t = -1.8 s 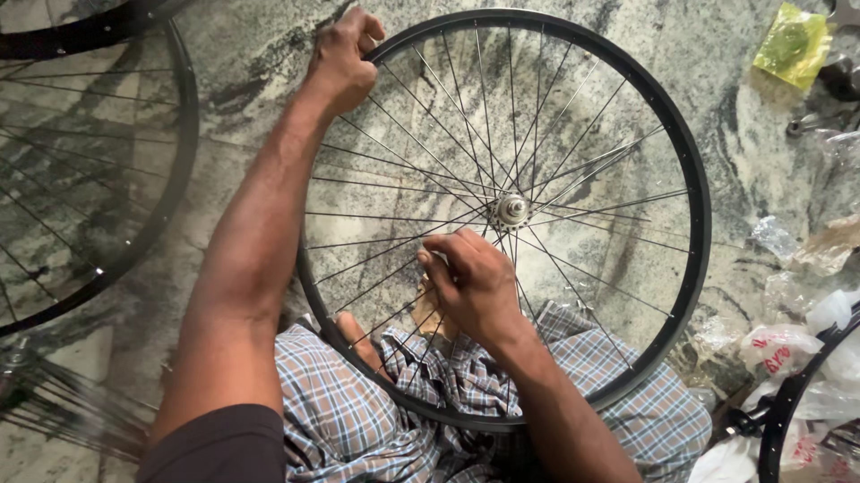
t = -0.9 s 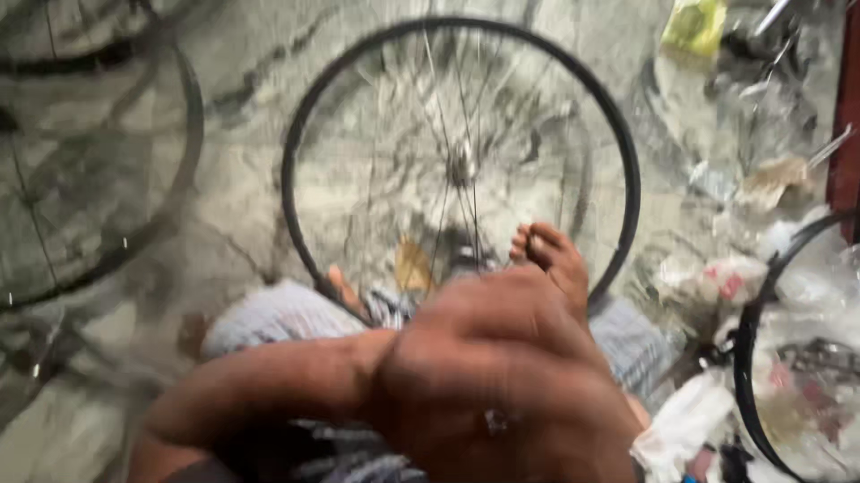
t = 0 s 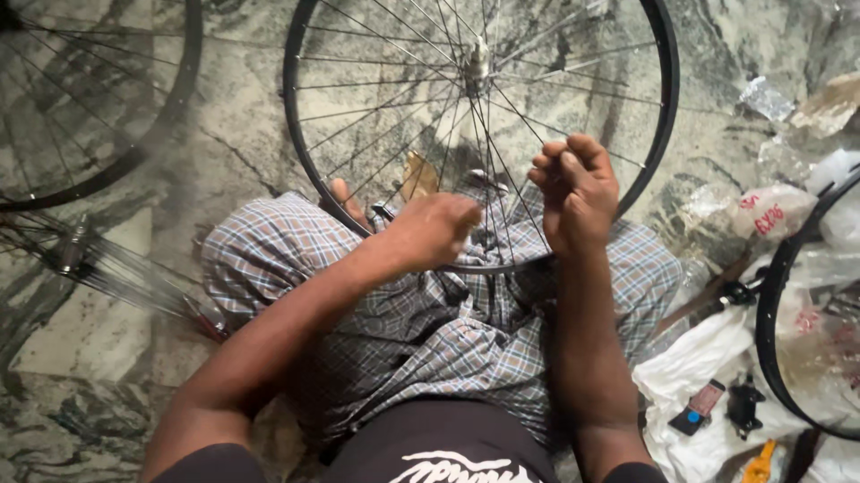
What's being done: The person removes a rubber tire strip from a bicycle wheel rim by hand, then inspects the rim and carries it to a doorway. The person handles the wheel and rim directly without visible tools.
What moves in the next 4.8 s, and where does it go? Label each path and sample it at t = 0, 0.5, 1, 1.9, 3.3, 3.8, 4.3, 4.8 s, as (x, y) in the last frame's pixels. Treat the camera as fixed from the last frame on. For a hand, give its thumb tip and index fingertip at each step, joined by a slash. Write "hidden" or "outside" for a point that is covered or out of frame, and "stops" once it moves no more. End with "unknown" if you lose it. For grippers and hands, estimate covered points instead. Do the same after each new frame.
black-rimmed spoked bicycle wheel: (478, 83) (479, 82) (478, 82) (476, 87) (474, 92) (476, 98) (437, 63) (445, 62)
left hand: (465, 221)/(465, 223) (487, 160)/(469, 142) (490, 140)/(490, 147) (489, 128)/(489, 132) (477, 184)/(478, 186) (480, 260)/(472, 257) (502, 204)/(492, 210) (519, 205)/(505, 210)
right hand: (569, 154)/(573, 140) (531, 189)/(533, 181) (490, 215)/(489, 210) (519, 70)/(512, 80) (489, 270)/(491, 245) (539, 277)/(546, 269) (557, 222)/(565, 209) (536, 257)/(538, 236)

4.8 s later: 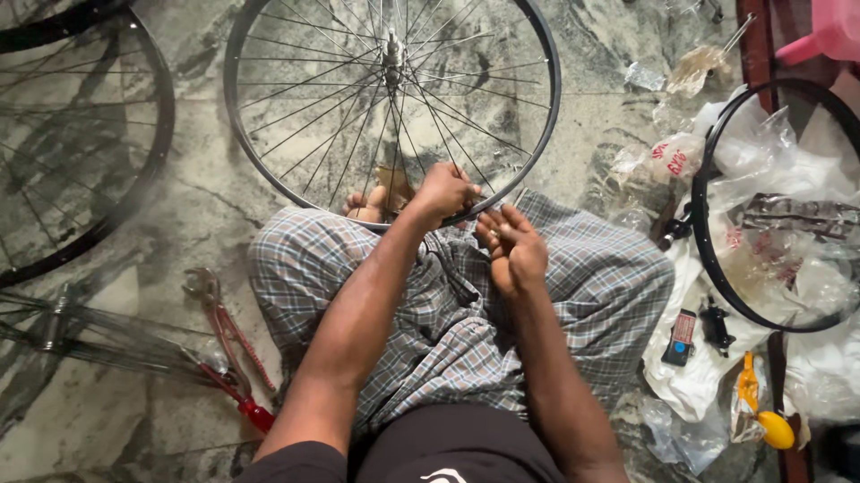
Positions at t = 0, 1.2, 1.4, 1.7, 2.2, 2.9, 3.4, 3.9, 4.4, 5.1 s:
black-rimmed spoked bicycle wheel: (394, 78) (404, 60) (404, 60) (403, 60) (400, 62) (399, 61) (407, 57) (409, 64) stops
left hand: (481, 184)/(471, 191) (491, 170)/(476, 161) (490, 171)/(474, 163) (487, 163)/(477, 166) (488, 165)/(476, 166) (488, 166)/(476, 165) (485, 184)/(485, 186) (500, 172)/(483, 185) (505, 177)/(491, 189) (496, 180)/(485, 192)
right hand: (507, 226)/(503, 209) (509, 206)/(511, 198) (506, 203)/(508, 195) (496, 206)/(500, 200) (494, 198)/(499, 195) (494, 198)/(505, 197) (491, 202)/(498, 198) (494, 203)/(499, 198) stops

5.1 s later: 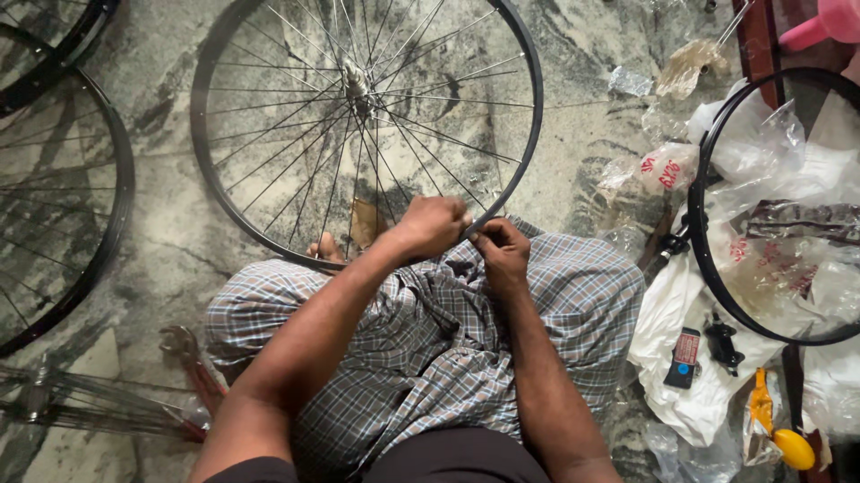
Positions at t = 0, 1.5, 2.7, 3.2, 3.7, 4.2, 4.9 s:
left hand: (468, 216)/(458, 228) (441, 212)/(432, 208) (464, 217)/(457, 221) (469, 212)/(466, 225) (471, 214)/(465, 228) (465, 205)/(459, 217) (478, 216)/(466, 228)
right hand: (472, 233)/(478, 231) (527, 218)/(520, 217) (495, 221)/(493, 222) (476, 234)/(481, 232) stops

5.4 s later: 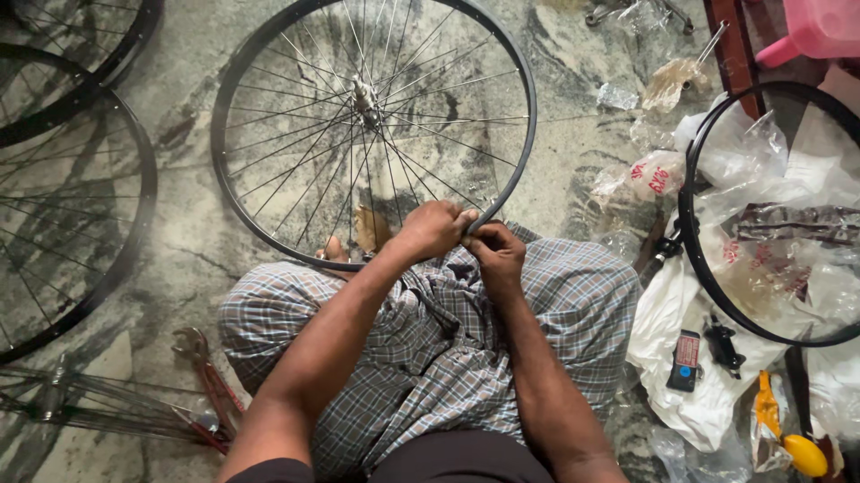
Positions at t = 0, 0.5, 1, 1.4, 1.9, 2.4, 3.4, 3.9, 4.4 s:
black-rimmed spoked bicycle wheel: (372, 118) (371, 113) (369, 115) (368, 113) (363, 115) (358, 119) (345, 104) (335, 114) (336, 111)
left hand: (467, 212)/(453, 226) (469, 220)/(462, 231) (465, 215)/(452, 232) (449, 196)/(451, 213) (440, 230)/(430, 239) (411, 143)/(393, 149) (358, 89)/(373, 93) (382, 131)/(387, 138) (387, 142)/(389, 141)
right hand: (467, 239)/(471, 234) (466, 239)/(469, 234) (463, 241)/(465, 236) (466, 242)/(468, 239) (520, 211)/(517, 202) (507, 186)/(504, 196) (471, 203)/(470, 211) (480, 198)/(479, 205) (479, 194)/(478, 203)

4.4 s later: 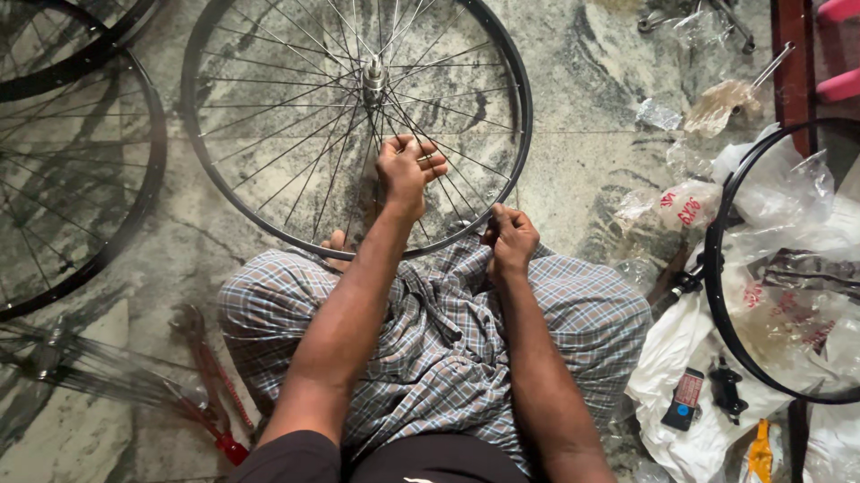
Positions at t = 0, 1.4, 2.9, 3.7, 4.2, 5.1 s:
black-rimmed spoked bicycle wheel: (360, 102) (367, 102) (379, 100) (378, 99) (377, 94) (378, 104)
left hand: (410, 140)/(412, 140) (463, 200)/(457, 212) (478, 205)/(460, 214) (476, 210)/(462, 221) (482, 212)/(470, 219) (474, 211)/(455, 224)
right hand: (498, 205)/(497, 215) (480, 241)/(478, 232) (478, 230)/(486, 227) (479, 230)/(485, 226) (478, 232)/(483, 227) (475, 239)/(482, 235)

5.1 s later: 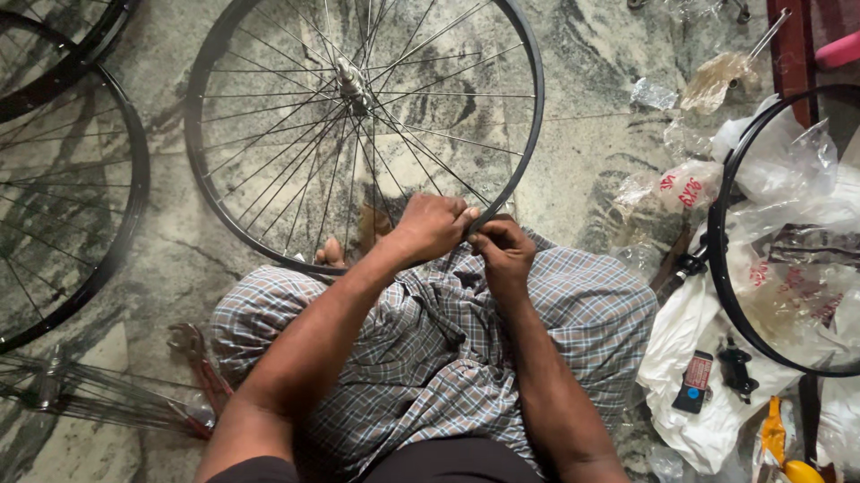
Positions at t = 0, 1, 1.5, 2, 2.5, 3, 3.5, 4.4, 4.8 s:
left hand: (470, 208)/(451, 222) (464, 211)/(451, 222) (447, 233)/(438, 231) (427, 242)/(422, 240) (410, 222)/(410, 221) (390, 211)/(395, 206) (437, 222)/(428, 220) (467, 217)/(457, 232) (467, 223)/(460, 232)
right hand: (473, 237)/(479, 233) (463, 240)/(472, 239) (504, 220)/(502, 211) (509, 203)/(511, 181) (475, 214)/(482, 179) (494, 215)/(489, 203) (530, 189)/(530, 186) (514, 230)/(518, 229) (538, 202)/(532, 204)

